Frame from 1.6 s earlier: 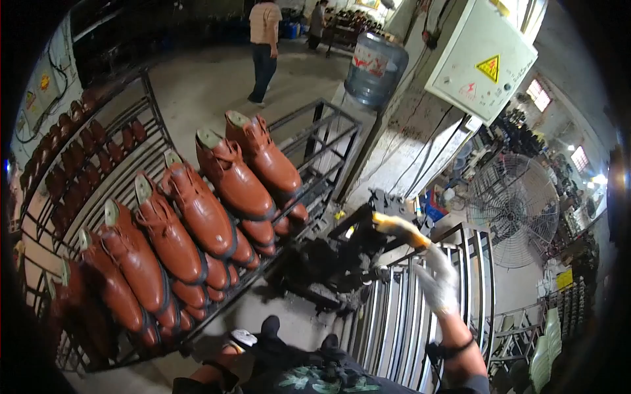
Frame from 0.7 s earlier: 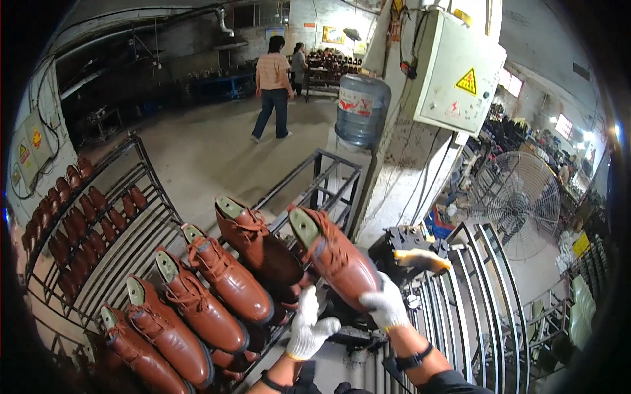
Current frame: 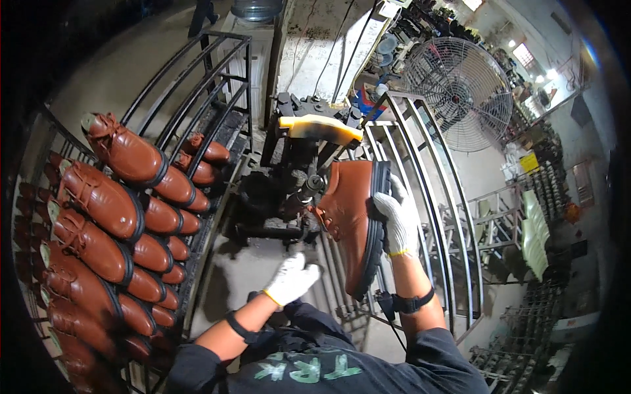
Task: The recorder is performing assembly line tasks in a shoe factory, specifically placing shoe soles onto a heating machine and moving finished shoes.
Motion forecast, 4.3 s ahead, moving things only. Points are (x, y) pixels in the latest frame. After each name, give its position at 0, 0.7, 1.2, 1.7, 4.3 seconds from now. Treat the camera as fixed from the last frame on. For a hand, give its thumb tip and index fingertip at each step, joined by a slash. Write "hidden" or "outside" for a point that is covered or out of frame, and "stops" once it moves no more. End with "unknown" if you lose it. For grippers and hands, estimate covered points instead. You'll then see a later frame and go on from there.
brown leather shoe: (353, 222) (333, 211) (325, 208) (326, 226) (307, 326)
left hand: (318, 268)/(309, 262) (317, 196)/(320, 192) (285, 210)/(297, 210) (298, 241)/(306, 236) (319, 327)/(320, 299)
right hand: (376, 196)/(385, 176) (332, 194)/(329, 188) (320, 209)/(318, 193) (317, 232)/(316, 215) (302, 328)/(307, 306)

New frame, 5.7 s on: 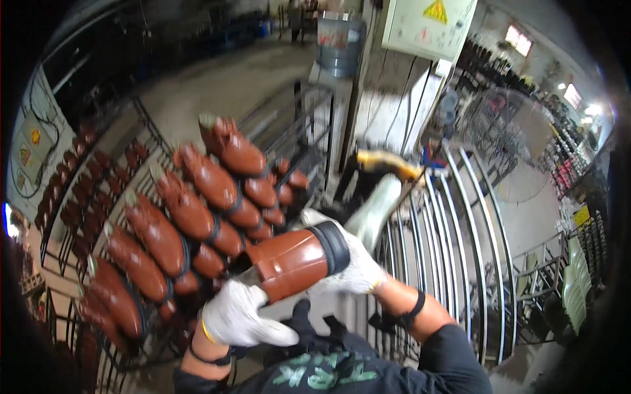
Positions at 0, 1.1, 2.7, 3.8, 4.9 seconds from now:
brown leather shoe: (294, 261) (274, 108) stops
brown leather shoe: (235, 148) (235, 148) (235, 148) (363, 217) (385, 209)
pale green shoe last: (375, 212) (442, 230) hidden (525, 304) (525, 304)
left hand: (287, 308)/(284, 280) (417, 272)/(421, 259) (274, 168)/(259, 151) (340, 240)/(343, 239) (382, 232)/(382, 216)
right hand: (311, 288)/(308, 222) (437, 238)/(457, 226) (358, 216)/(367, 189) (376, 228)/(384, 208) (385, 219)/(384, 209)

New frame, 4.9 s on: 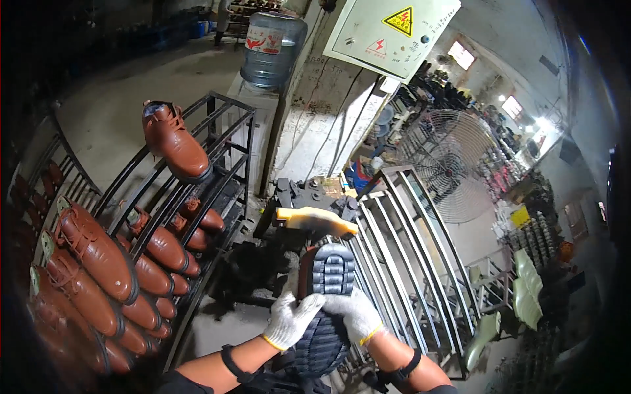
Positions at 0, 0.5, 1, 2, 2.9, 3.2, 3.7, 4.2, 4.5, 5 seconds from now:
brown leather shoe: (325, 305) (320, 291) (317, 301) (118, 182) (135, 181) stops
brown leather shoe: (99, 251) (99, 251) (99, 251) (99, 251) (99, 251) (119, 245) (188, 292) (335, 308) (336, 295) (312, 305)
pale green shoe last: hidden hidden hidden (330, 313) (456, 311) (463, 316) (474, 324) stops
pale green shoe last: (63, 205) (63, 205) (63, 205) (63, 205) (77, 199) (82, 197) hidden hidden hidden hidden
left hand: (319, 307)/(316, 284) (297, 297)/(299, 290) (301, 324)/(307, 319) (127, 178)/(112, 185) (248, 309)/(234, 288) (86, 237)/(59, 237) (167, 300)/(167, 284) (285, 346)/(275, 329) (282, 307)/(274, 296) (293, 303)/(280, 278)
right hand: (324, 302)/(320, 285) (319, 314)/(312, 296) (313, 320)/(305, 316) (300, 293)/(322, 240) (464, 306)/(465, 308) (433, 298)/(444, 288) (246, 312)/(258, 262) (343, 296)/(359, 265) (323, 278)/(353, 244) (313, 303)/(308, 294)

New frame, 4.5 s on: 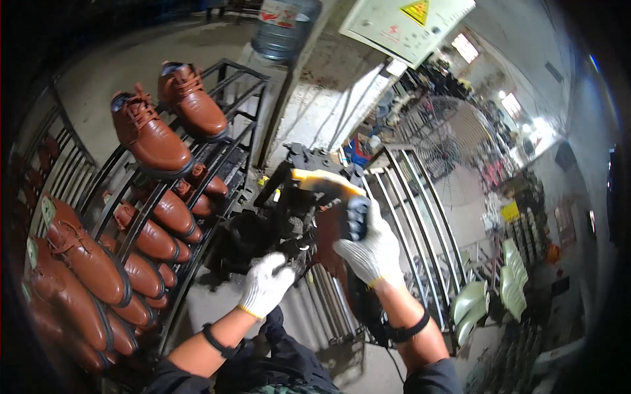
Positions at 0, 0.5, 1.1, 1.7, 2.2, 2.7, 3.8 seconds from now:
brown leather shoe: (350, 258) (328, 268) (317, 270) (321, 276) (234, 349) (99, 200) (104, 191)
pale green shoe last: hidden hidden hidden hidden (310, 264) (305, 289) (435, 271)
left hand: (292, 271)/(284, 261) (306, 267)/(292, 242) (295, 282)/(305, 277) (299, 315)/(305, 293) (235, 374)/(245, 349) (99, 188)/(86, 184) (314, 296)/(308, 283)
right hand: (339, 240)/(368, 208) (328, 265)/(322, 257) (314, 283)/(310, 275) (305, 315)/(303, 309) (262, 393)/(251, 353) (280, 263)/(299, 251) (457, 265)/(461, 271)

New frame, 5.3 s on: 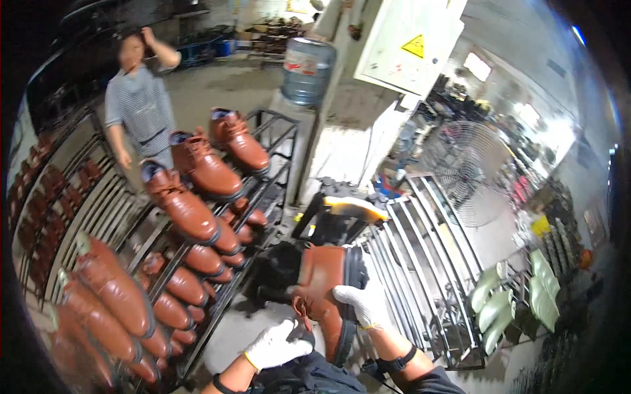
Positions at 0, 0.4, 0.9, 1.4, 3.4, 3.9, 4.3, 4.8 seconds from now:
brown leather shoe: (327, 297) (385, 271) (381, 272) (375, 281) (379, 298) (386, 279) (392, 279) (421, 349)
left hand: (303, 338)/(300, 330) (318, 331)/(315, 320) (371, 267)/(359, 248) (357, 283)/(351, 262) (392, 316)/(376, 291) (399, 321)/(379, 295) (403, 315)/(392, 296) (366, 370)/(356, 348)
right hand: (339, 290)/(357, 257) (386, 261)/(405, 239) (379, 262)/(378, 251) (373, 278)/(372, 262) (386, 270)/(394, 252) (384, 255)/(406, 227) (390, 248)/(407, 220) (408, 367)/(443, 333)

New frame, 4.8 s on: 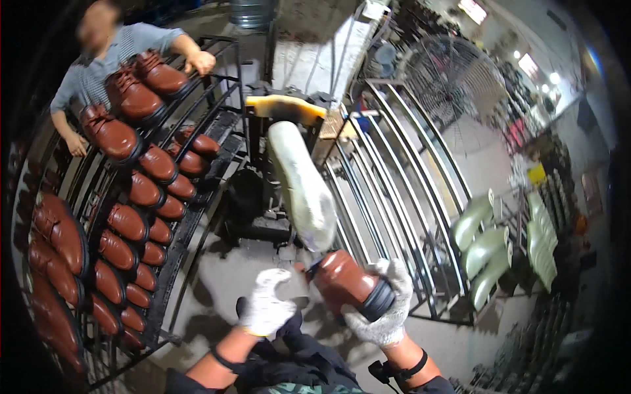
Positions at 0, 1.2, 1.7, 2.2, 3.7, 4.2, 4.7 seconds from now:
brown leather shoe: (350, 286) (177, 265) (88, 210) (77, 157) stops
brown leather shoe: (61, 234) (61, 234) (61, 234) (61, 234) (144, 214) (302, 217) (300, 170)
pale green shoe last: (302, 187) (302, 187) (302, 197) (332, 173) hidden (463, 196) (463, 196)
left hand: (304, 309)/(290, 280) (160, 282)/(164, 268) (74, 194)/(73, 198) (269, 207)/(267, 203) (124, 238)/(134, 231) (270, 225)/(276, 229) (294, 214)/(289, 212)
right hand: (344, 311)/(390, 266) (182, 234)/(172, 224) (257, 152)/(276, 94) (306, 132)/(306, 116) (174, 186)/(166, 176) (300, 195)/(330, 167) (277, 151)/(313, 111)

